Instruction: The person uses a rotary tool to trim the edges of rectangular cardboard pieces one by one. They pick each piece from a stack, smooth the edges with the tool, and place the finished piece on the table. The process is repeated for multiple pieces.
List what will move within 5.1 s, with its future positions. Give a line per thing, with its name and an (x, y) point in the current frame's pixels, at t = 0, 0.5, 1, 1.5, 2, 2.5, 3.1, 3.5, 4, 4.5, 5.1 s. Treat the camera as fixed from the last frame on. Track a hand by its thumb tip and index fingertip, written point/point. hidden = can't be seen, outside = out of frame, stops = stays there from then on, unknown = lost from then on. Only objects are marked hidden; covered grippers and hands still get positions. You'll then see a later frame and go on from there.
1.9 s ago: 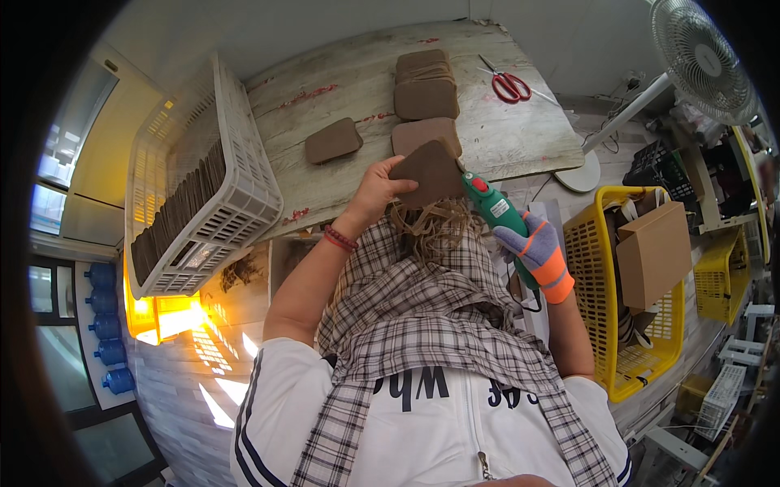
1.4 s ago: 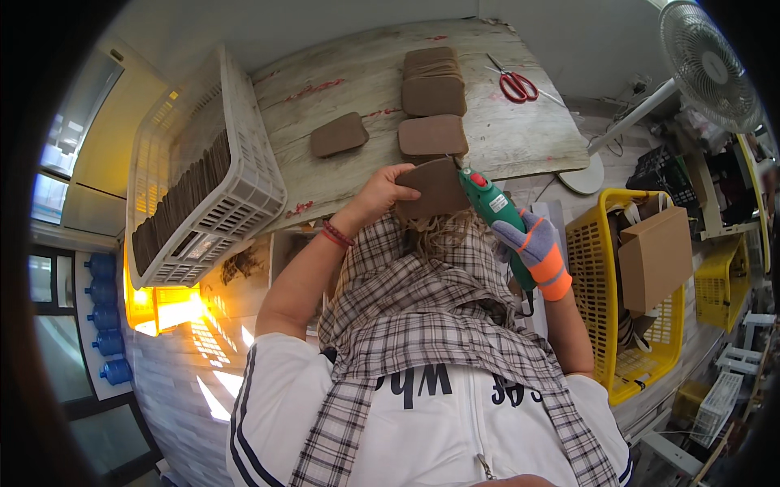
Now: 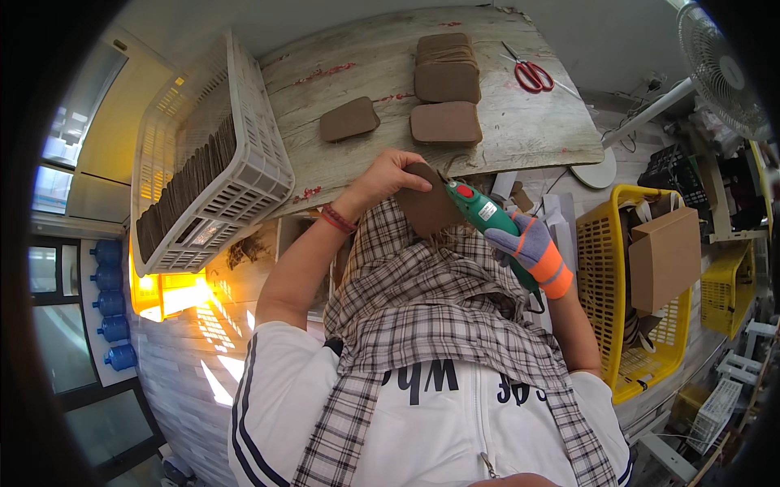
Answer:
green electric trimming tool: (491, 219) (488, 206) (503, 215) (507, 213) (509, 195) (513, 190) (529, 184) (525, 207) (510, 206) (504, 215) (491, 217)
brown rounded cardboard piece: (429, 201) (370, 134) (344, 115) stops
brown rounded cardboard piece: (444, 122) (444, 122) (444, 122) (436, 108) (433, 110) (457, 121) (474, 147) (454, 159) (452, 185) (423, 177) (430, 196)
left hand: (428, 187)/(433, 177) (356, 123)/(357, 110) (432, 124)/(426, 99) (427, 120)/(411, 111) (437, 125)/(427, 112) (461, 138)/(449, 120) (473, 165)/(466, 140) (440, 170)/(446, 144) (438, 193)/(448, 172) (416, 161)/(414, 152) (433, 182)/(434, 172)
right hand: (487, 233)/(491, 230) (484, 218)/(487, 216) (502, 227)/(503, 228) (505, 224)/(507, 225) (505, 206)/(506, 210) (507, 199)/(507, 205) (524, 192)/(524, 197) (523, 223)/(525, 217) (505, 219)/(510, 214) (502, 229)/(504, 229) (487, 232)/(492, 230)

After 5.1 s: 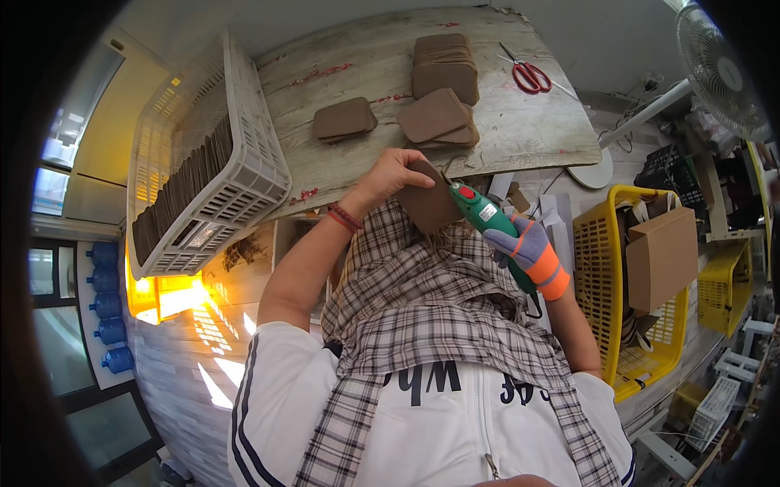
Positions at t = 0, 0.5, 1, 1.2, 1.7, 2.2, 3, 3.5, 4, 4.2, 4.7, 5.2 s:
green electric trimming tool: (490, 219) (484, 203) (502, 219) (503, 219) (504, 186) (508, 175) (521, 188) (501, 198) (496, 210) (491, 216) (477, 215) (487, 211)
brown rounded cardboard piece: (429, 198) (382, 150) (342, 116) (342, 116) (342, 116) (342, 116) (342, 116) (342, 116) (342, 116) (342, 116) (342, 116) hidden
brown rounded cardboard piece: (433, 114) (433, 114) (436, 112) (437, 110) (438, 93) (458, 109) (450, 139) (435, 165) (416, 173) (410, 177) (419, 202) (338, 112)
left hand: (431, 184)/(432, 174) (374, 135)/(375, 121) (419, 128)/(402, 106) (422, 123)/(405, 109) (427, 109)/(423, 98) (451, 121)/(449, 110) (436, 150)/(435, 130) (424, 171)/(428, 154) (403, 167)/(404, 155) (400, 165)/(400, 155) (420, 192)/(423, 182) (329, 110)/(320, 95)
right hand: (486, 234)/(491, 231) (480, 216)/(483, 215) (500, 230)/(502, 233) (500, 230)/(502, 232) (499, 199)/(503, 201) (501, 188)/(503, 189) (516, 203)/(518, 201) (496, 212)/(499, 208) (494, 224)/(496, 224) (489, 231)/(492, 229) (475, 232)/(479, 228) (485, 223)/(487, 222)

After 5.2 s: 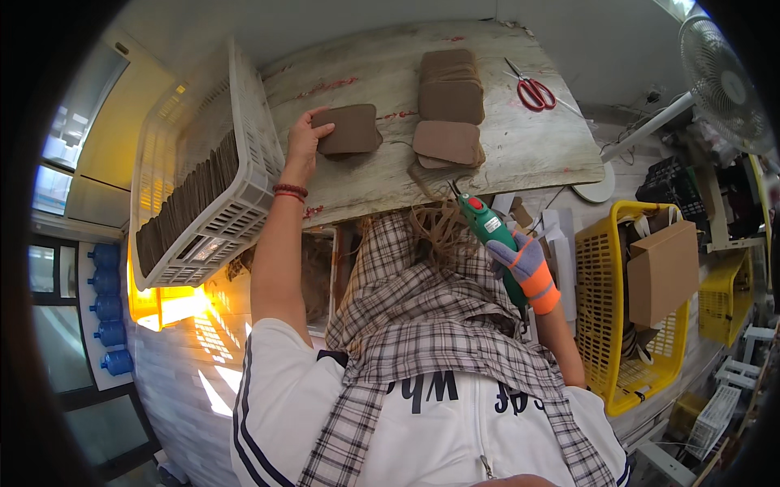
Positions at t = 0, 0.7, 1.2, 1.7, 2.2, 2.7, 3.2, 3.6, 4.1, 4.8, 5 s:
green electric trimming tool: (491, 231) (508, 238) (502, 212) (509, 210) (526, 206) (513, 232) (502, 230) (496, 237) (485, 236) (507, 235) (507, 238)
brown rounded cardboard piece: (446, 141) (450, 145) (434, 129) (455, 149) (467, 175) (443, 186) (439, 208) (417, 201) (429, 222) (347, 130) (347, 130)
left hand: (336, 125)/(326, 109) (430, 145)/(423, 125) (437, 143)/(427, 128) (462, 165)/(450, 143) (464, 189)/(461, 163) (428, 197)/(438, 171) (424, 209)/(434, 190) (410, 185)/(409, 176) (429, 209)/(432, 198) (337, 119)/(325, 106) (414, 143)/(404, 119)
right hand: (490, 244)/(491, 242) (504, 251)/(506, 252) (497, 226)/(502, 227) (503, 222)/(506, 224) (520, 220)/(521, 221) (507, 249)/(513, 241) (498, 245)/(503, 239) (493, 253)/(496, 249) (482, 252)/(487, 245) (505, 245)/(507, 247) (504, 250)/(507, 250)

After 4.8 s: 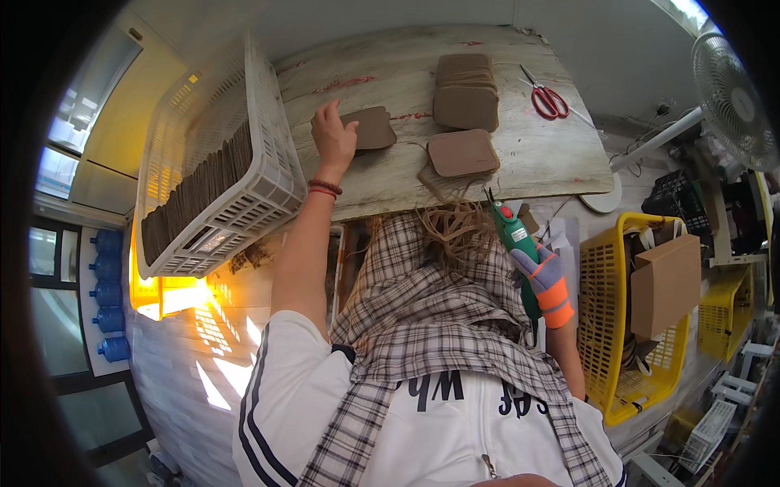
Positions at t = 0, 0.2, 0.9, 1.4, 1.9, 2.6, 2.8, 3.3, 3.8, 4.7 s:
green electric trimming tool: (517, 241) (517, 245) (517, 246) (515, 226) (523, 213) (541, 213) (536, 226) (517, 231) (509, 241) (492, 238)
brown rounded cardboard piece: (461, 152) (461, 152) (469, 152) (455, 132) (474, 141) (477, 164) (464, 166) (457, 203) (431, 200) (440, 226)
left hand: (351, 118)/(339, 104) (428, 146)/(418, 121) (452, 158)/(440, 142) (450, 143)/(444, 130) (474, 155)/(468, 140) (467, 179)/(465, 156) (449, 176)/(453, 156) (445, 207)/(452, 187) (423, 192)/(422, 182) (440, 215)/(447, 201)
right hand: (514, 252)/(516, 253) (513, 256)/(515, 257) (512, 257)/(514, 257) (510, 239)/(514, 238) (516, 226)/(518, 229) (533, 229)/(536, 227) (530, 243)/(534, 237) (509, 246)/(515, 237) (506, 255)/(508, 253) (488, 252)/(493, 247)

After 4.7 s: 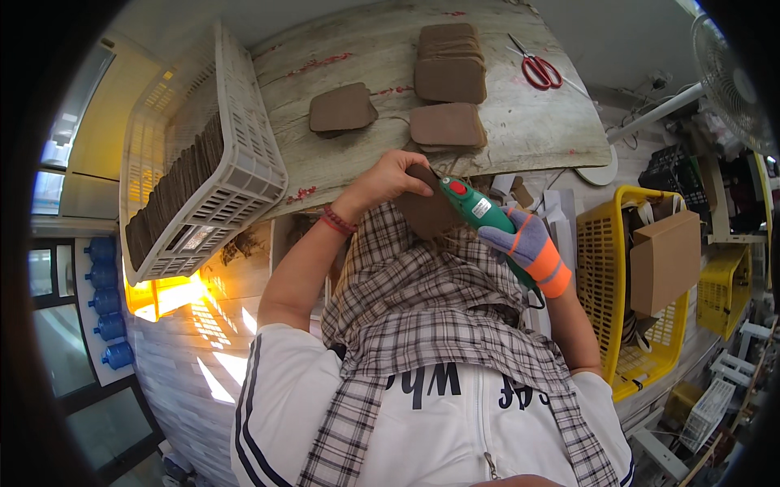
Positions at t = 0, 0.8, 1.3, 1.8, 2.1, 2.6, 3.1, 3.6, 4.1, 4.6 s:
green electric trimming tool: (484, 215) (513, 222) (503, 223) (490, 219) (485, 216) (475, 210) (472, 210) (474, 204) (465, 224) (459, 224)
brown rounded cardboard piece: (428, 205) (345, 108) (343, 111) (345, 114) (346, 117) (355, 122) (364, 115) (362, 121) (371, 173) (381, 180)
left hand: (428, 193)/(434, 178) (329, 100)/(309, 78) (337, 118)/(309, 115) (339, 123)/(315, 115) (341, 123)/(315, 116) (345, 128)/(323, 129) (352, 129)/(335, 134) (354, 124)/(351, 116) (358, 166)/(360, 156) (370, 173)/(374, 163)
right hand: (480, 232)/(485, 225) (506, 235)/(510, 233) (499, 236)/(504, 235) (486, 233)/(493, 229) (480, 230)/(488, 225) (468, 226)/(479, 219) (465, 227)/(478, 219) (466, 224)/(480, 212) (462, 255)/(481, 211) (453, 258)/(473, 211)

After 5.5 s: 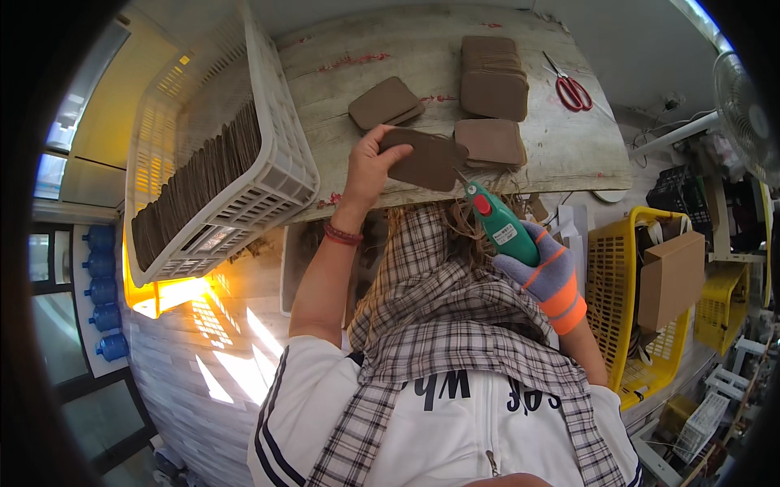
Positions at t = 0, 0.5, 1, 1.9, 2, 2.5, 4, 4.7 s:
green electric trimming tool: (505, 230) (540, 236) (542, 238) (577, 219) (581, 218) (591, 218) (547, 259) (525, 242)
brown rounded cardboard piece: (423, 159) (379, 101) stops
brown rounded cardboard piece: (490, 140) (490, 140) (485, 147) (534, 128) (539, 139) (541, 168) (476, 204) (477, 242)
left hand: (407, 150)/(407, 134) (460, 137)/(454, 106) (472, 156)/(461, 139) (539, 150)/(528, 127) (544, 161)/(535, 135) (538, 188)/(534, 159) (471, 189)/(471, 177) (482, 223)/(490, 207)
right hand: (496, 263)/(515, 226) (530, 257)/(545, 242) (533, 255)/(545, 243) (567, 234)/(567, 227) (572, 233)/(571, 227) (582, 238)/(581, 230) (546, 279)/(546, 273) (525, 262)/(524, 250)

